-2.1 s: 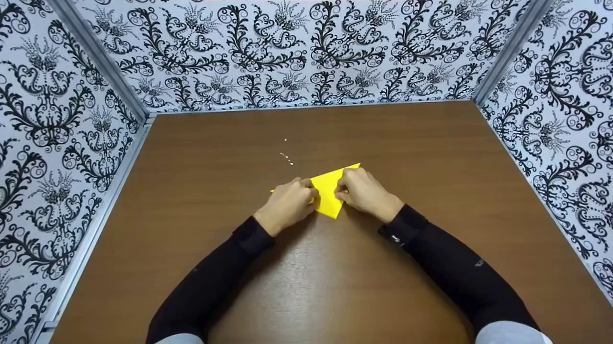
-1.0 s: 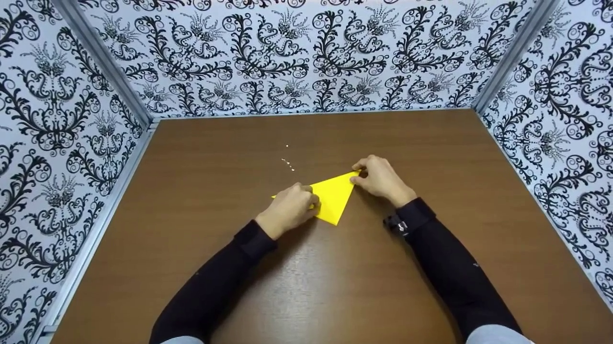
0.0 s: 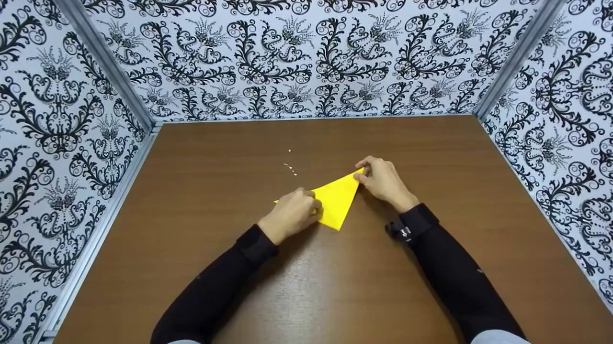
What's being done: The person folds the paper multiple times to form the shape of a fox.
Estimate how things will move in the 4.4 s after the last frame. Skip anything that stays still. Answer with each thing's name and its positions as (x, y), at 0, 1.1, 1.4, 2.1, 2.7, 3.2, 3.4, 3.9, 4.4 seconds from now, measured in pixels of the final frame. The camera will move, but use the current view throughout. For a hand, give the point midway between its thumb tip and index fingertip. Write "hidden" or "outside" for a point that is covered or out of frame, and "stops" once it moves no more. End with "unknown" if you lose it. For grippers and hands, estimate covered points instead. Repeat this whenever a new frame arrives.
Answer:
yellow origami paper: (330, 201) (330, 197) (325, 189) (321, 169) (319, 170) (328, 179) stops
left hand: (318, 217) (319, 202) (317, 182) (319, 163) (321, 164) (331, 174) stops
right hand: (358, 174) (360, 173) (359, 167) (361, 157) (354, 157) (341, 169) (339, 172) stops

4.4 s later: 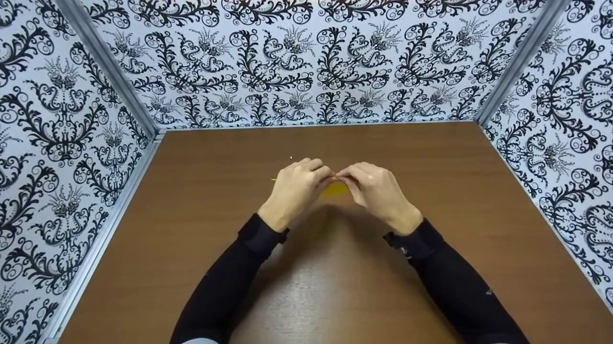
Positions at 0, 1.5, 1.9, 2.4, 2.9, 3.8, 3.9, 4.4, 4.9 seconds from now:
yellow origami paper: (332, 186) (314, 176) (309, 171) (302, 167) (307, 168) (327, 181) (328, 181) (332, 183) (334, 184)
left hand: (335, 180) (318, 170) (311, 165) (303, 161) (309, 164) (329, 175) (330, 176) (333, 178) (336, 177)
right hand: (340, 181) (350, 173) (358, 167) (371, 160) (370, 156) (345, 173) (344, 174) stops

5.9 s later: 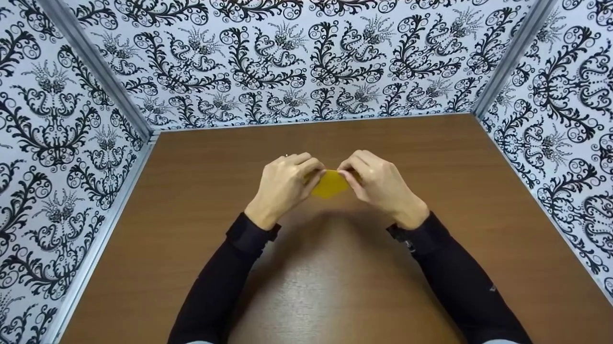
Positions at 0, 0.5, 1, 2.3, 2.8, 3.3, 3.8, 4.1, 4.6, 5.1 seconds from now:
yellow origami paper: (329, 182) (329, 176) (333, 170) (349, 159) (346, 166) (334, 187) (332, 203) (331, 208) stops
left hand: (326, 172) (315, 166) (303, 159) (281, 147) (293, 146) (319, 168) (328, 188) (327, 195) (324, 199) (321, 199)
right hand: (342, 175) (347, 170) (355, 164) (372, 153) (365, 159) (350, 173) (343, 186) (343, 192) (345, 193) (345, 210)

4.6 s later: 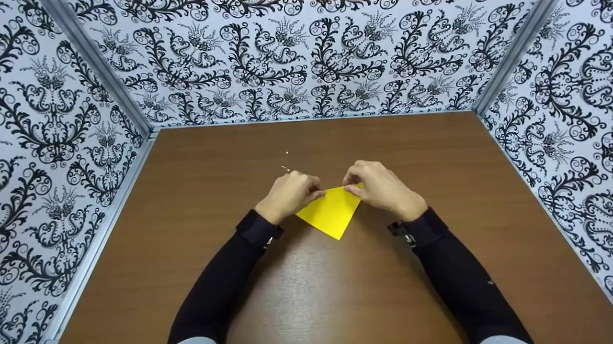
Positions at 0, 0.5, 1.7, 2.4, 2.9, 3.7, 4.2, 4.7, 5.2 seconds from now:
left hand: (324, 196) (321, 197) (314, 213) (314, 218) (314, 218) (317, 212) (317, 214) (315, 211) (314, 209)
right hand: (346, 191) (345, 207) (346, 210) (343, 221) (334, 234) (335, 221) (332, 219) (332, 206) (330, 198)

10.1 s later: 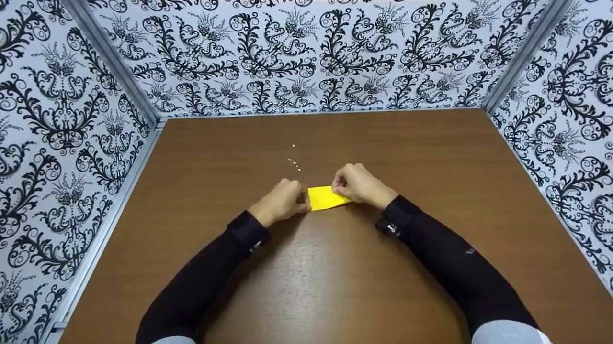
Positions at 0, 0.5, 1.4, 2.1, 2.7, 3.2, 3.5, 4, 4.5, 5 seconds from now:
left hand: (312, 210) (318, 203) (326, 207) stops
right hand: (337, 192) (337, 192) (337, 192) (336, 195) (333, 208) (345, 207) (355, 205) (365, 205) (366, 204) (357, 200)

